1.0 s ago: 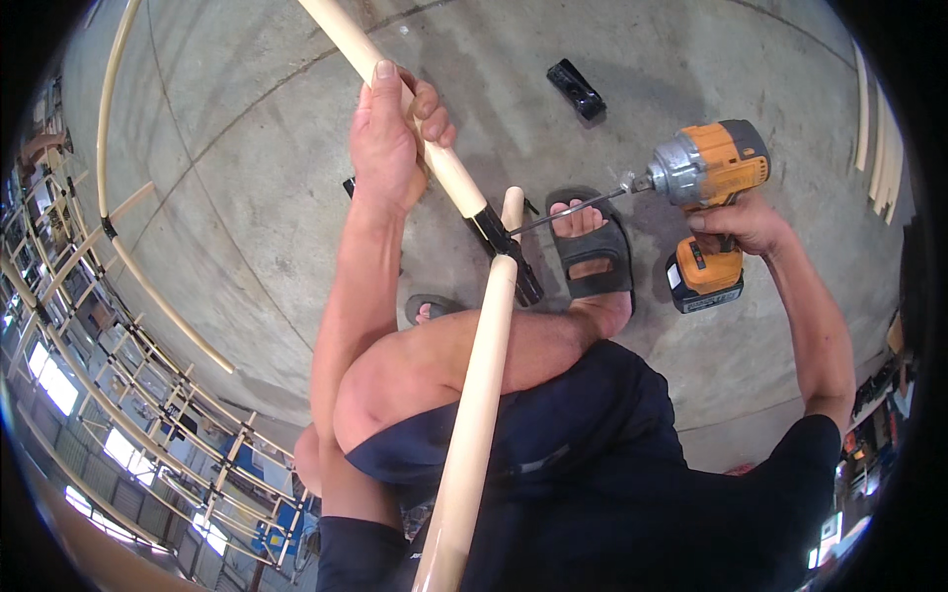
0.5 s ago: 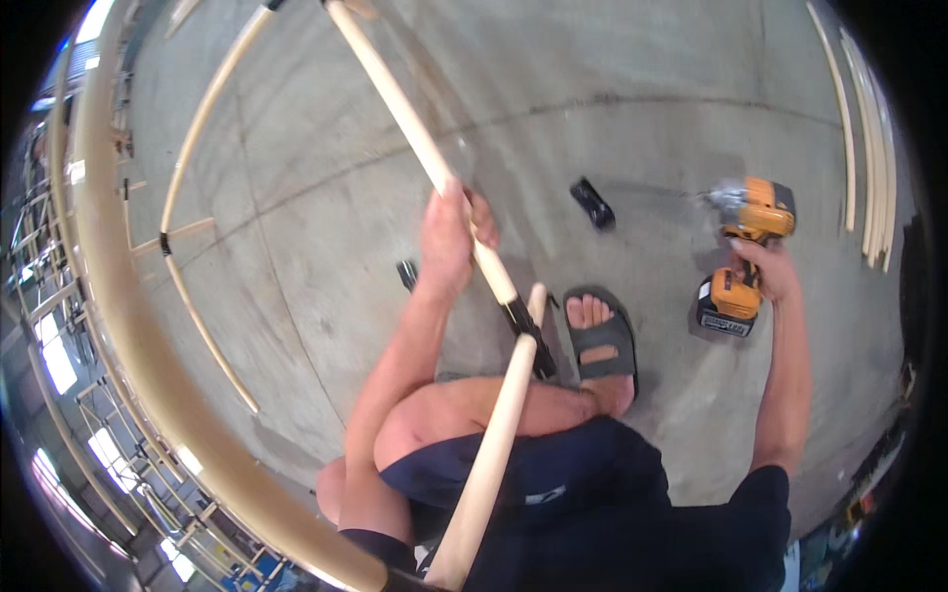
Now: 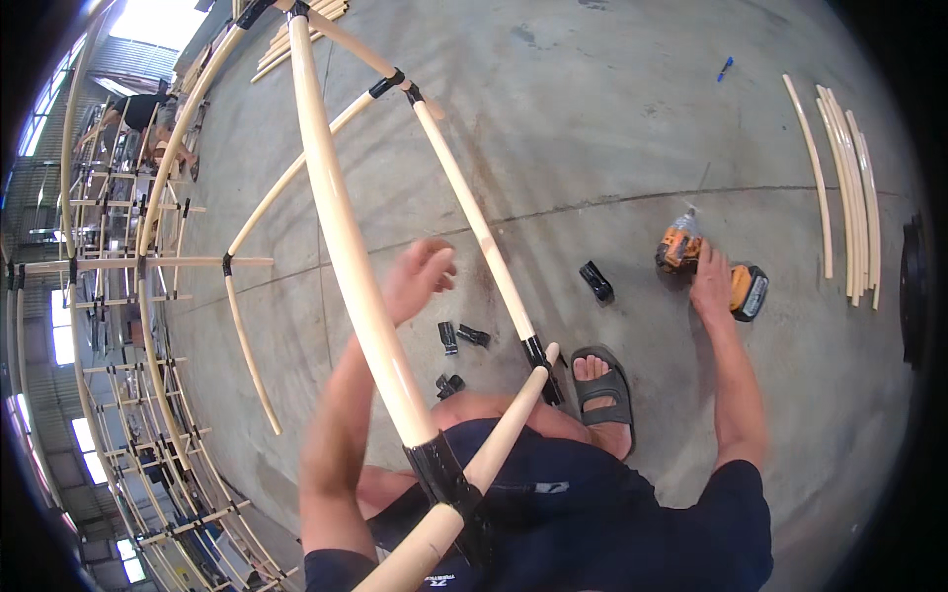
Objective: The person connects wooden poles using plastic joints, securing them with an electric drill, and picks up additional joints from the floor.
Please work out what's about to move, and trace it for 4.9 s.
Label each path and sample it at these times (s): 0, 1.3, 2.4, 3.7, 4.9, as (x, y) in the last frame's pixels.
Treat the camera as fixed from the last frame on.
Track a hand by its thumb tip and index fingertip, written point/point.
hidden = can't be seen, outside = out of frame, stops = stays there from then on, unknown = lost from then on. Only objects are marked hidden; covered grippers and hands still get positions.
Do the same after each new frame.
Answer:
orange cordless drill: (705, 268) (675, 241) stops
left hand: (447, 252)/(452, 251) (257, 239)/(283, 233) (238, 443)/(256, 433) outside unknown
right hand: (702, 275)/(708, 240) (348, 539)/(380, 486) (418, 559)/(454, 513) unknown

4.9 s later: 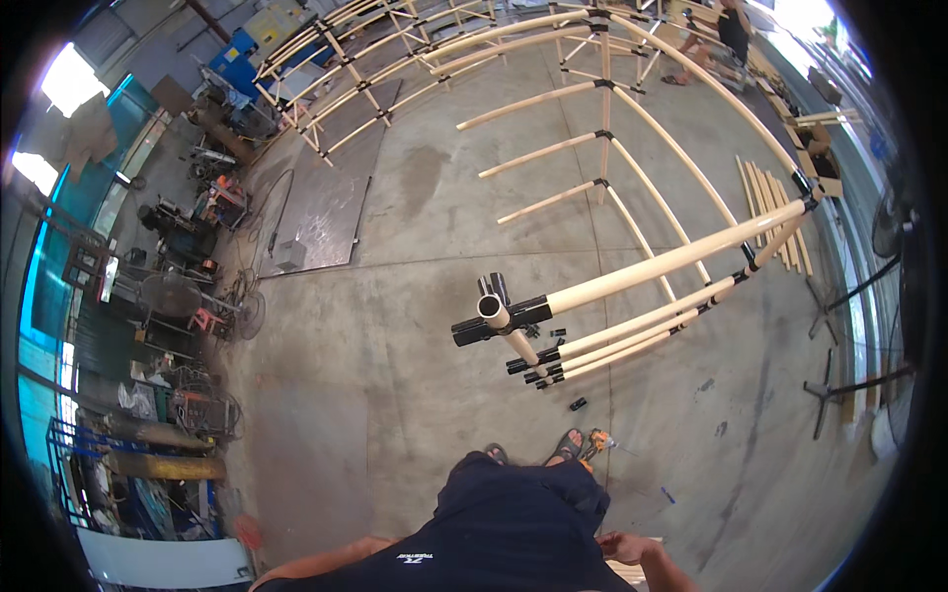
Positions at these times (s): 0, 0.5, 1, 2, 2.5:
black plastic pole joint: (578, 403) (578, 403) (578, 403) (592, 409) (560, 388)
left hand: (419, 554)/(425, 553) (482, 466)/(478, 462) (522, 415)/(517, 414) (585, 413)/(592, 401) (554, 402)/(551, 395)
right hand: (596, 553)/(584, 549) (579, 520)/(578, 517) (585, 409)/(587, 407) (598, 414)/(606, 402) (562, 401)/(567, 379)

